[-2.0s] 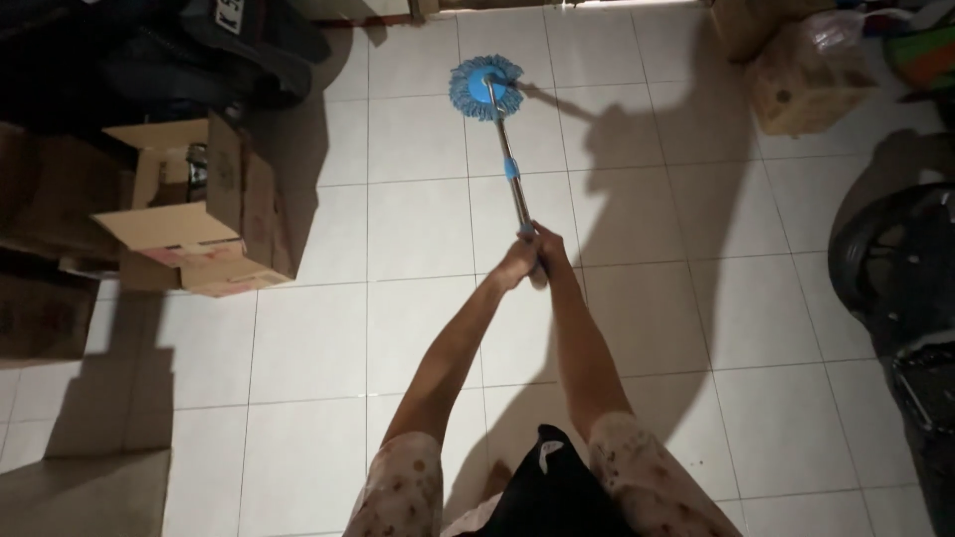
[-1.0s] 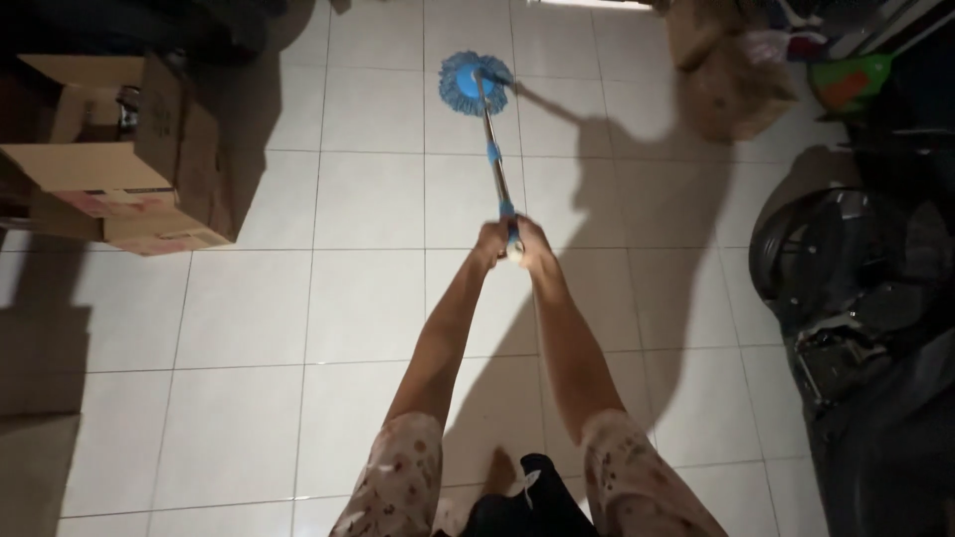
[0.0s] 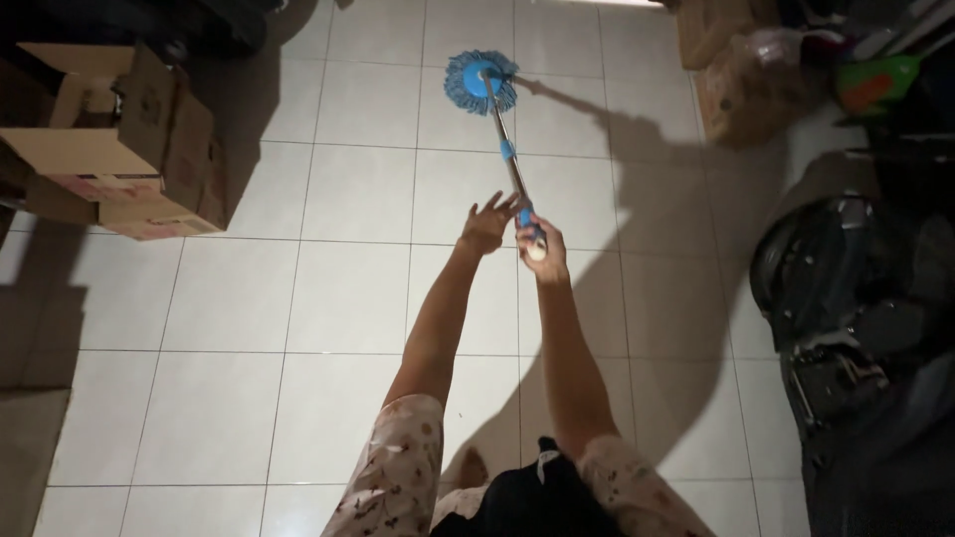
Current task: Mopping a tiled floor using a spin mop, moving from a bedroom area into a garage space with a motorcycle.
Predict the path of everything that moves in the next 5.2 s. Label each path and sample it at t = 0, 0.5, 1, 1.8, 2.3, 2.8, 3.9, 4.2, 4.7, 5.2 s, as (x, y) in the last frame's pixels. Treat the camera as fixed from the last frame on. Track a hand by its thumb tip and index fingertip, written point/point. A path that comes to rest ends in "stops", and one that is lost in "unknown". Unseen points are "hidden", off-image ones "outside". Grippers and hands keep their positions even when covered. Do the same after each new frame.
blue spin mop with metal handle: (506, 149) (540, 350) (514, 284) (512, 313) (509, 444) (411, 313) (411, 444) (416, 312) (416, 410) (431, 342)
left hand: (495, 231)/(528, 204) (569, 454)/(571, 436) (543, 348)/(547, 342) (543, 385)/(543, 379) outside (447, 364)/(450, 356) (462, 493)/(475, 471) (459, 372)/(462, 360) (480, 477)/(462, 469) (466, 407)/(476, 393)
right hand: (532, 216)/(524, 215) (597, 480)/(575, 482) (550, 366)/(545, 367) (549, 403)/(538, 400) outside (411, 421)/(426, 394) outside (434, 412)/(441, 387) outside/(465, 518) (468, 479)/(470, 440)

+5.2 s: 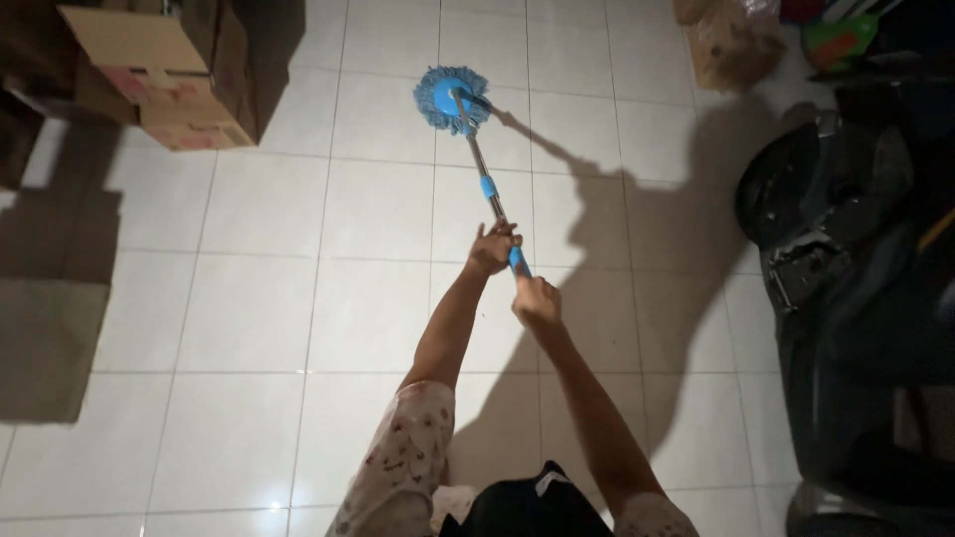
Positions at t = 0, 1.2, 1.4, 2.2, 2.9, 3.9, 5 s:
blue spin mop with metal handle: (488, 186) (620, 298) (597, 212) (619, 152) (690, 223) (748, 188) (818, 201)
left hand: (512, 255)/(520, 244) (650, 357)/(647, 350) (613, 272)/(609, 259) (639, 221)/(632, 212) (722, 294)/(709, 280) (734, 243)/(746, 235) (800, 252)/(794, 249)
right hand: (524, 293)/(523, 264) (670, 411)/(677, 387) (613, 297)/(617, 283) (645, 249)/(644, 232) (737, 307)/(739, 293) (778, 285)/(780, 251) (865, 295)/(872, 299)

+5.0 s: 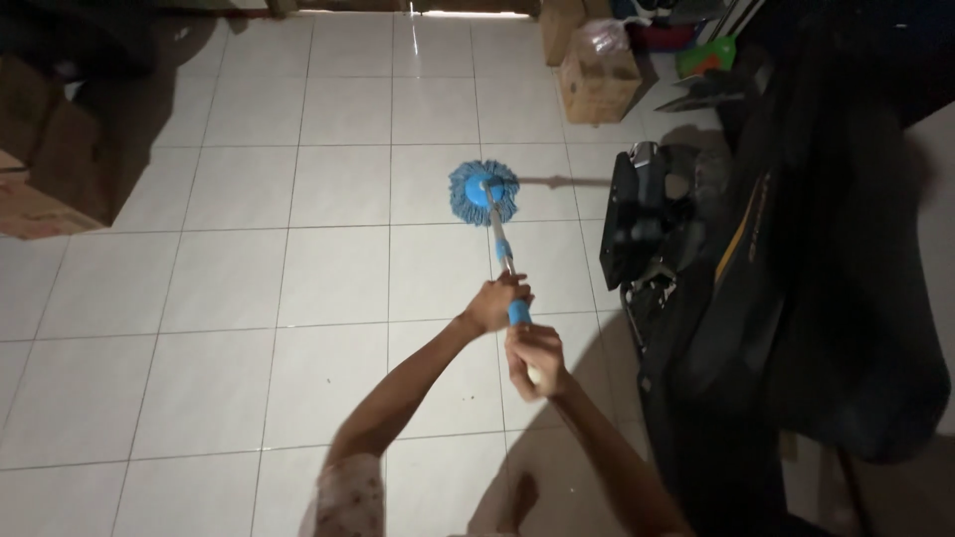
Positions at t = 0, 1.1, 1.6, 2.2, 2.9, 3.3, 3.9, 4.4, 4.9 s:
blue spin mop with metal handle: (503, 249) (572, 159) (589, 246) (589, 195) (588, 299) (570, 484) (585, 323) (603, 383) (561, 397)
left hand: (529, 301)/(529, 297) (580, 223)/(577, 208) (607, 322)/(600, 313) (589, 256)/(588, 238) (590, 372)/(577, 355) outside/(578, 534) (590, 382)/(591, 366) (624, 444)/(620, 431) (576, 460)/(575, 439)
right hand: (514, 358)/(521, 362) (578, 244)/(583, 249) (590, 375)/(596, 380) (554, 268)/(555, 272) (549, 412)/(553, 417) outside (570, 438)/(573, 441) outside outside

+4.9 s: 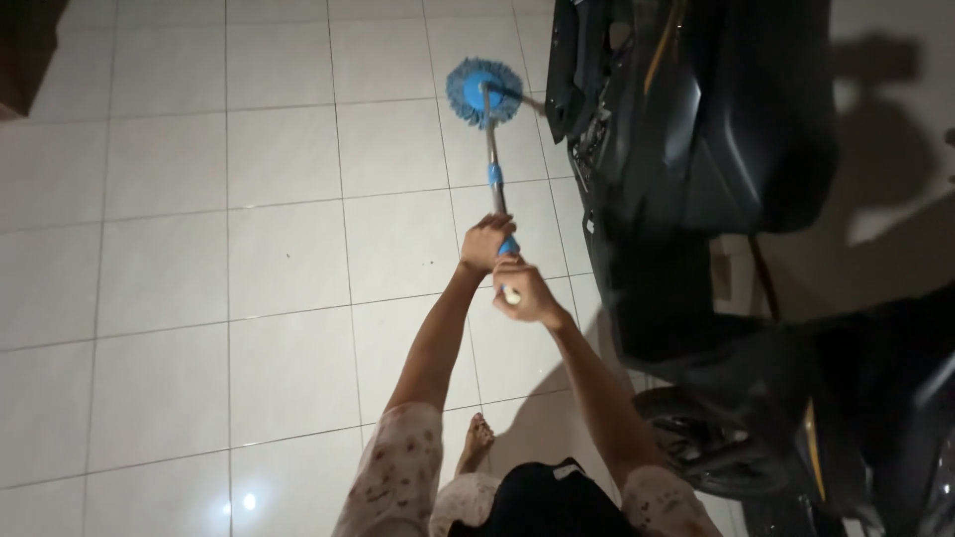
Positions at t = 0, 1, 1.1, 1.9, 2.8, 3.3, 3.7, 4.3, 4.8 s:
blue spin mop with metal handle: (495, 175) (422, 227) (409, 213) (358, 165) (285, 166) (230, 295) (205, 198) (204, 341) (100, 323)
left hand: (516, 246)/(515, 228) (478, 281)/(474, 277) (466, 275)/(460, 266) (417, 226)/(411, 220) (359, 237)/(354, 225) (341, 362)/(324, 356) (291, 257)/(288, 247) (304, 403)/(302, 395) (208, 372)/(207, 359)
right hand: (498, 292)/(504, 294) (453, 345)/(459, 346) (443, 332)/(446, 332) (396, 258)/(387, 234) (332, 280)/(314, 247) (307, 457)/(290, 401) (258, 311)/(240, 279) (311, 494)/(279, 451) (162, 457)/(152, 416)

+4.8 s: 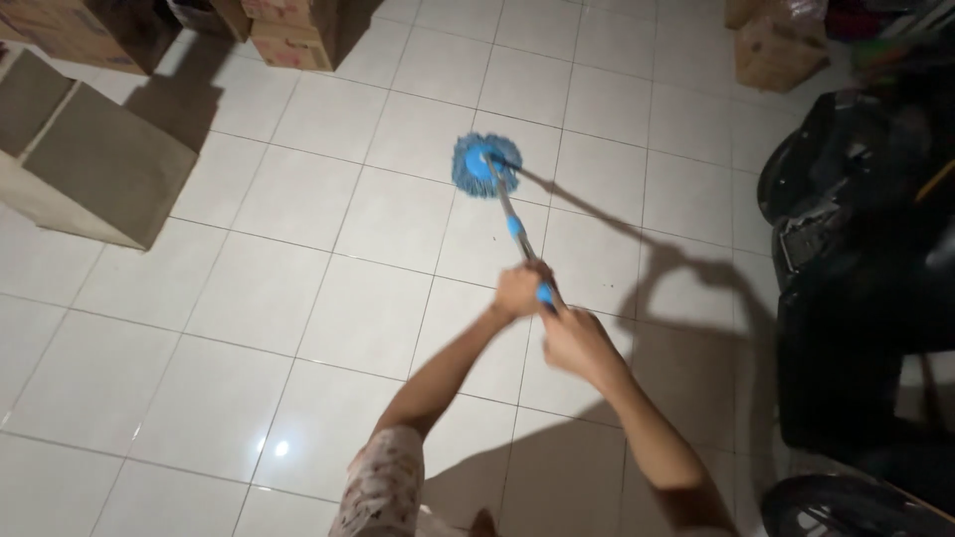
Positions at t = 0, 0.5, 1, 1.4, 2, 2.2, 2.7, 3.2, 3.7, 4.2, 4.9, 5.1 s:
blue spin mop with metal handle: (515, 225) (468, 182) (418, 121) (402, 130) (336, 200) (331, 148) (315, 158) (335, 125) (298, 173) (299, 134) (235, 217) (240, 141)
left hand: (552, 291)/(549, 281) (499, 264)/(497, 246) (466, 187)/(460, 180) (420, 207)/(425, 194) (358, 279)/(365, 268) (349, 223)/(361, 203) (334, 193)/(342, 203) (327, 159)/(332, 174) (324, 191)/(326, 204) (303, 163)/(307, 165) (257, 258)/(258, 262) (239, 182)/(246, 178)
right hand: (553, 337)/(546, 305) (490, 299)/(484, 270) (441, 206)/(439, 187) (404, 241)/(403, 206) (336, 328)/(337, 292) (322, 249)/(323, 215) (283, 241)/(309, 217) (341, 161)/(337, 168) (270, 207)/(273, 213) (303, 180)/(297, 185) (221, 265)/(227, 277) (256, 178)/(250, 187)

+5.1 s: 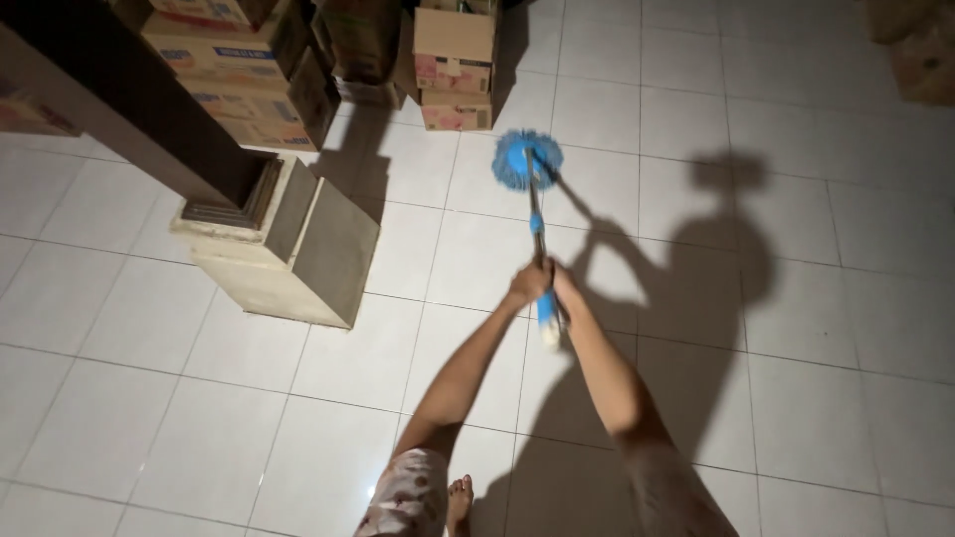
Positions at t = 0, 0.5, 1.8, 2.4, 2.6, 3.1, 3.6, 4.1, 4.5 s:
blue spin mop with metal handle: (536, 222) (514, 193) (483, 328) (425, 289) (409, 306) (372, 231) (408, 334) (356, 246) (346, 235)
left hand: (554, 267)/(546, 259) (527, 240)/(528, 232) (515, 403)/(512, 399) (454, 361)/(455, 362) (449, 387)/(448, 384) (412, 283)/(415, 287) (447, 408)/(450, 402) (399, 299)/(407, 291) (392, 286)/(399, 279)
right hand: (544, 257)/(536, 265) (519, 261)/(517, 267) (499, 435)/(501, 427) (431, 386)/(435, 386) (427, 413)/(433, 392) (383, 305)/(388, 300) (443, 449)/(451, 417) (375, 314)/(379, 324) (370, 303)/(375, 304)

